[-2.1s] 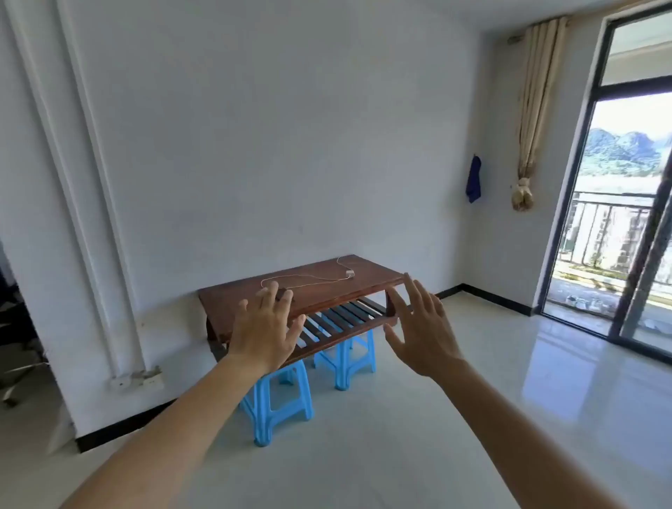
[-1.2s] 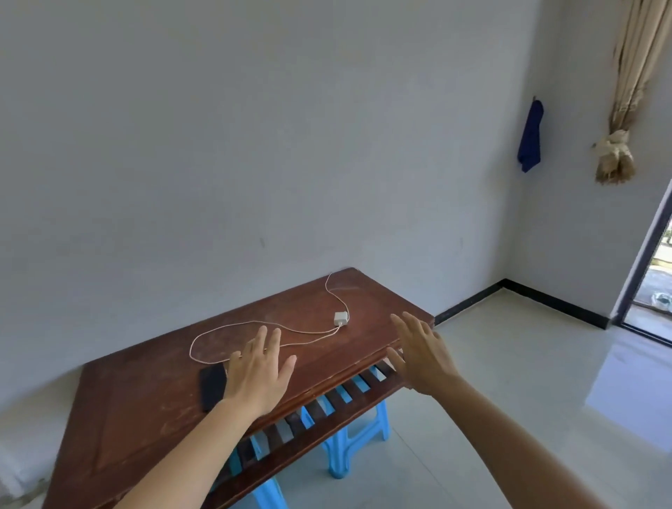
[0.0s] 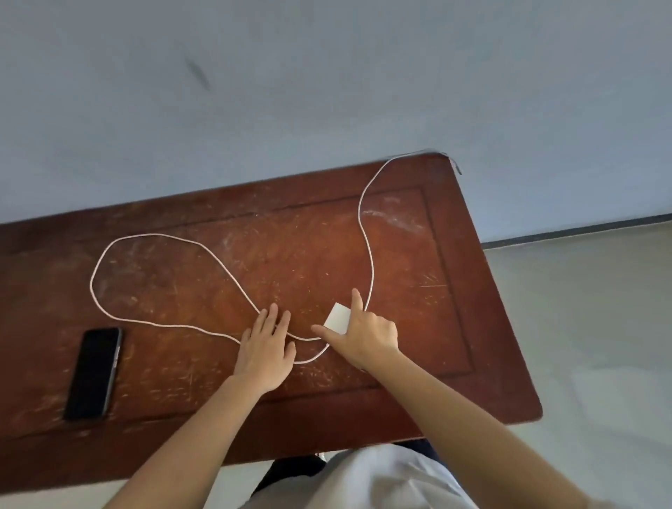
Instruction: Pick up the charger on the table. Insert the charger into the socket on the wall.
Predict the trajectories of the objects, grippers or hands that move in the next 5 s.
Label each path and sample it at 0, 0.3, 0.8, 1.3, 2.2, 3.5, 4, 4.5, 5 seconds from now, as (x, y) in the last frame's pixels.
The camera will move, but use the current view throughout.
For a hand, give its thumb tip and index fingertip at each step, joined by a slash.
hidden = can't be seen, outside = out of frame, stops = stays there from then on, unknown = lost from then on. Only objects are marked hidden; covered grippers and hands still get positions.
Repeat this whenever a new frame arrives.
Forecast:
white charger plug: (338, 319) (362, 314) (387, 297) (268, 334) outside outside outside (40, 324) (63, 307)
white charging cable: (242, 292) (305, 339) (328, 367) (211, 407) outside outside outside (23, 361) (47, 353)
left hand: (292, 339)/(285, 308) (277, 360)/(289, 342) (305, 397)/(312, 386) (172, 433)/(175, 420) outside outside outside (22, 329)/(27, 319) (32, 296)/(61, 303)
right hand: (315, 322)/(360, 283) (360, 328)/(382, 284) (393, 327)/(380, 315) (263, 316)/(269, 353) outside outside outside (34, 327)/(51, 324) (50, 313)/(64, 306)

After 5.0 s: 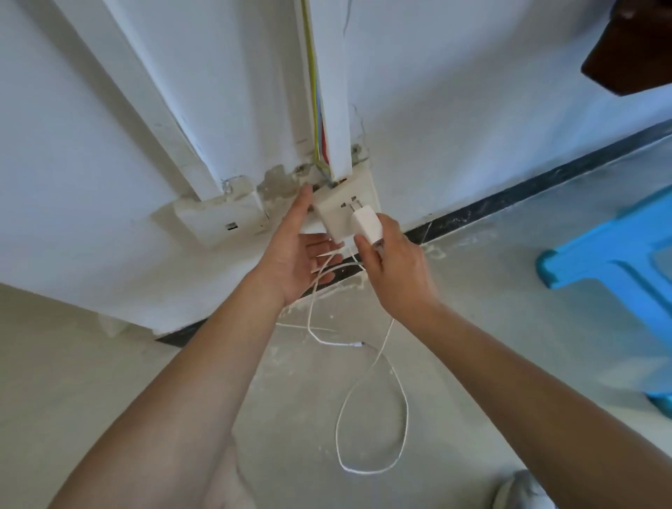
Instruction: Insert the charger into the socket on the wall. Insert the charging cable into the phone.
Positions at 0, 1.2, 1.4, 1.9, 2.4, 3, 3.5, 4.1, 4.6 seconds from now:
white charger plug: (366, 224) (356, 221) (352, 216) (348, 210) (355, 213) (364, 228) stops
white charging cable: (373, 362) (343, 371) (342, 374) (343, 374) (357, 373) hidden hidden hidden hidden
left hand: (311, 187)/(337, 228) (320, 191)/(345, 227) (315, 190)/(344, 225) (315, 191)/(343, 223) (302, 228)/(326, 256) unknown
right hand: (358, 236)/(373, 218) (348, 230)/(370, 225) (345, 226)/(367, 221) (339, 222)/(363, 213) (365, 201)/(367, 213) outside unknown

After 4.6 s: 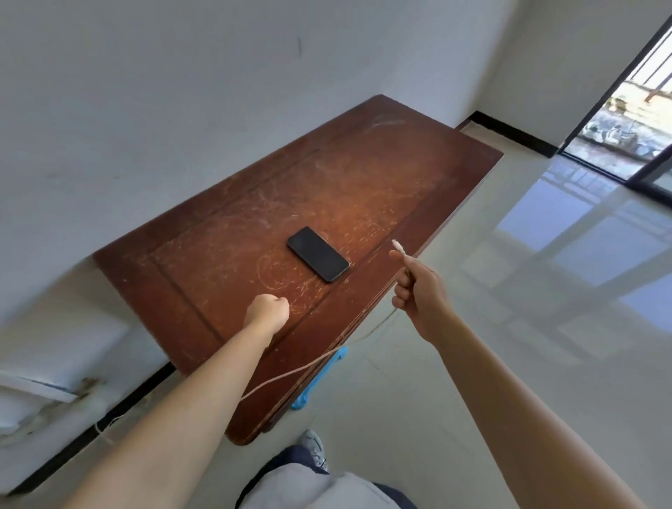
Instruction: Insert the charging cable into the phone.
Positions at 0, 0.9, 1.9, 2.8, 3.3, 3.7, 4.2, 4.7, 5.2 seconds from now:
white charging cable: (326, 355) (386, 279) (358, 252) (355, 242) (355, 240) (355, 246) (351, 250) (338, 263) (338, 263)
black smartphone: (317, 254) (316, 246) (301, 177) (302, 174) (304, 170) (302, 174) (302, 172) (308, 175) (307, 176)
left hand: (280, 301)/(283, 312) (333, 243)/(289, 248) (260, 166)/(289, 165) (276, 171)/(305, 165) (275, 167)/(304, 162) (272, 171)/(304, 166) (274, 166)/(304, 162) (275, 170)/(303, 175) (275, 171)/(303, 171)
right hand: (407, 260)/(388, 260) (392, 209)/(390, 219) (376, 176)/(364, 181) (351, 184)/(349, 201) (351, 182)/(348, 201) (348, 185)/(346, 201) (346, 191)/(343, 210) (347, 197)/(341, 199) (347, 200)/(341, 202)

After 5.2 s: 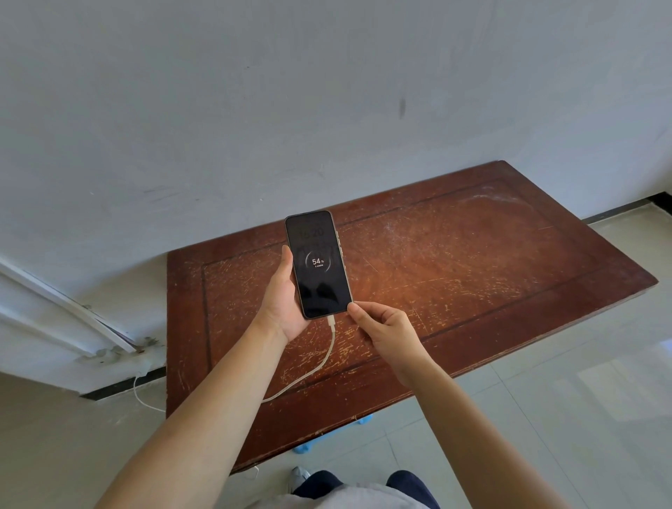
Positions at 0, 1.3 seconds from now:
white charging cable: (313, 372) (311, 392)
black smartphone: (318, 263) (330, 310)
left hand: (289, 249)/(326, 252) (312, 310)/(317, 306)
right hand: (350, 305)/(342, 304) (355, 345)/(347, 331)

